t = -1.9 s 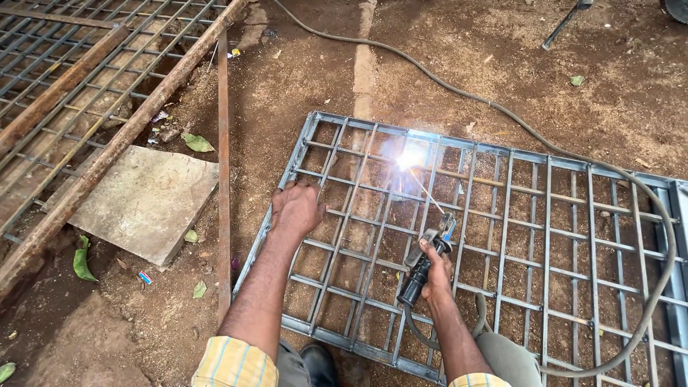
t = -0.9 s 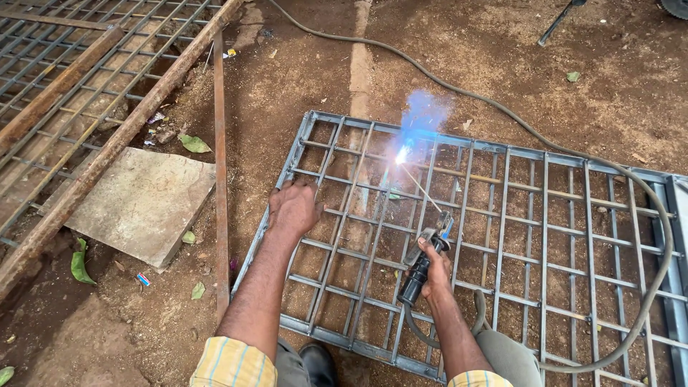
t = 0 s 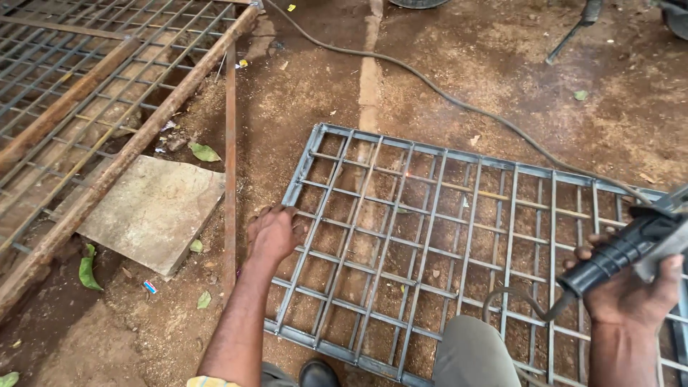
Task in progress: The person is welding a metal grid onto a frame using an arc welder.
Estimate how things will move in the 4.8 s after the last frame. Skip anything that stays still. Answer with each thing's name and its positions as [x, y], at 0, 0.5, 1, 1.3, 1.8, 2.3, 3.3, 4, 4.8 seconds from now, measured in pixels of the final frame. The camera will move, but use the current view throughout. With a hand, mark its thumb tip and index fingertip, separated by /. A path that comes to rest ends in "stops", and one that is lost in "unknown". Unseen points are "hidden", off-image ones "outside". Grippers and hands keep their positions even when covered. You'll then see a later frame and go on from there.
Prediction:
black and blue welding electrode holder: [634, 245] [515, 288] [488, 276] [490, 275] [492, 271] [493, 273] [526, 287] stops
left hand: [303, 228]/[296, 209] [268, 233]/[255, 213] [276, 248]/[263, 231] [285, 239]/[272, 224] [303, 249]/[292, 224] [314, 254]/[306, 230] [308, 237]/[287, 189] [310, 244]/[293, 197] [312, 243]/[295, 197]
right hand: [665, 267]/[617, 231] [509, 293]/[534, 272] [482, 280]/[505, 263] [482, 281]/[507, 264] [475, 283]/[509, 260] [479, 288]/[514, 266] [512, 290]/[543, 275] stops

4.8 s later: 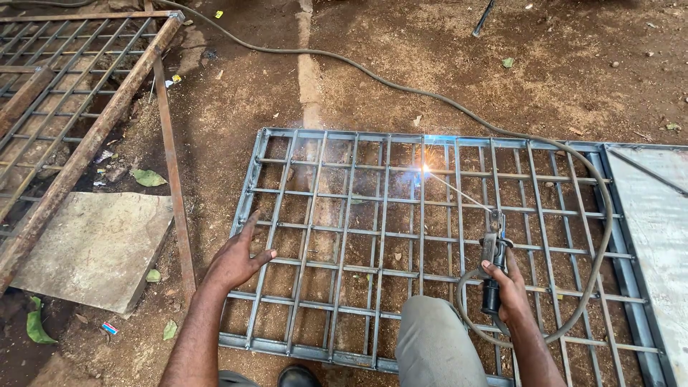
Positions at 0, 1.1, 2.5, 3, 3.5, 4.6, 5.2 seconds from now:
black and blue welding electrode holder: [493, 260] [526, 266] [527, 268] [529, 267] [530, 267] [565, 270] [568, 269]
right hand: [484, 267]/[511, 250] [516, 271]/[544, 256] [520, 268]/[546, 254] [522, 268]/[544, 254] [524, 268]/[543, 253] [562, 268]/[585, 262] [567, 270]/[589, 261]

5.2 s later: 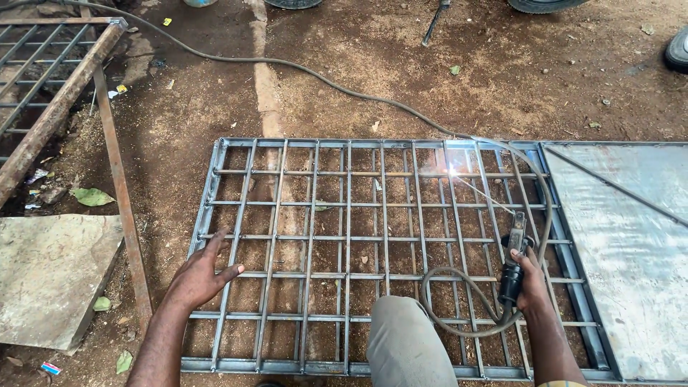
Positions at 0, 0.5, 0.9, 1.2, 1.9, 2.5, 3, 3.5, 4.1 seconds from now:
black and blue welding electrode holder: [515, 256] [517, 256] [516, 256] [515, 255] [542, 263] [544, 261] [546, 260] [548, 260] [565, 262]
left hand: [242, 268]/[221, 228] [242, 267]/[223, 227] [241, 267]/[222, 227] [240, 269]/[219, 227] [229, 273]/[210, 231] [222, 278]/[202, 236] [217, 279]/[198, 237] [217, 279]/[197, 238] [180, 291]/[163, 258]
right hand: [515, 257]/[531, 248] [517, 257]/[534, 248] [518, 255]/[534, 246] [518, 254]/[533, 245] [547, 255]/[548, 249] [546, 255]/[560, 249] [549, 259]/[559, 248] [549, 254]/[553, 245] [567, 254]/[573, 248]

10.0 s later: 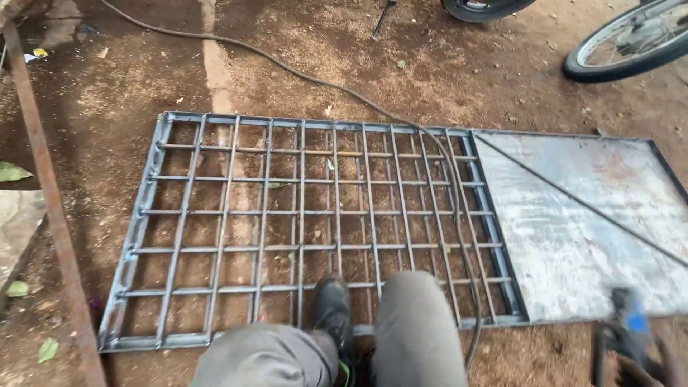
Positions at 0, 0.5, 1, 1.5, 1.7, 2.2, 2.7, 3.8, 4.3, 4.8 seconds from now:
black and blue welding electrode holder: [629, 328] [503, 185] [499, 171] [472, 166] [467, 163] [463, 159] [464, 154] [461, 163] stops
right hand: [629, 328]/[649, 302] [502, 207]/[522, 176] [501, 192]/[510, 158] [477, 184]/[480, 156] [470, 179]/[473, 152] [469, 176]/[471, 148] [465, 170]/[471, 145] [466, 172]/[471, 151] [469, 178]/[469, 156] [469, 176]/[466, 156]

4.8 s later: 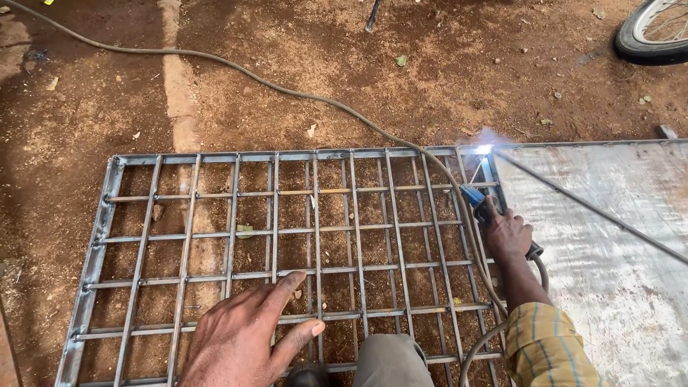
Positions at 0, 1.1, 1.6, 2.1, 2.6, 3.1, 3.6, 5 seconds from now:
black and blue welding electrode holder: [483, 210] [485, 206] [485, 247] [490, 251] [492, 251] [494, 250] [492, 258] [500, 285]
left hand: [312, 322]/[296, 270] [310, 321]/[292, 267] [312, 340]/[295, 282] [305, 344]/[285, 285] [303, 344]/[283, 285] [301, 343]/[280, 283] [300, 338]/[282, 282] [296, 330]/[276, 272]
right hand: [491, 221]/[488, 194] [487, 225]/[495, 200] [497, 271]/[501, 236] [500, 275]/[503, 243] [505, 273]/[507, 238] [503, 272]/[510, 240] [496, 272]/[507, 244] [508, 311]/[515, 280]

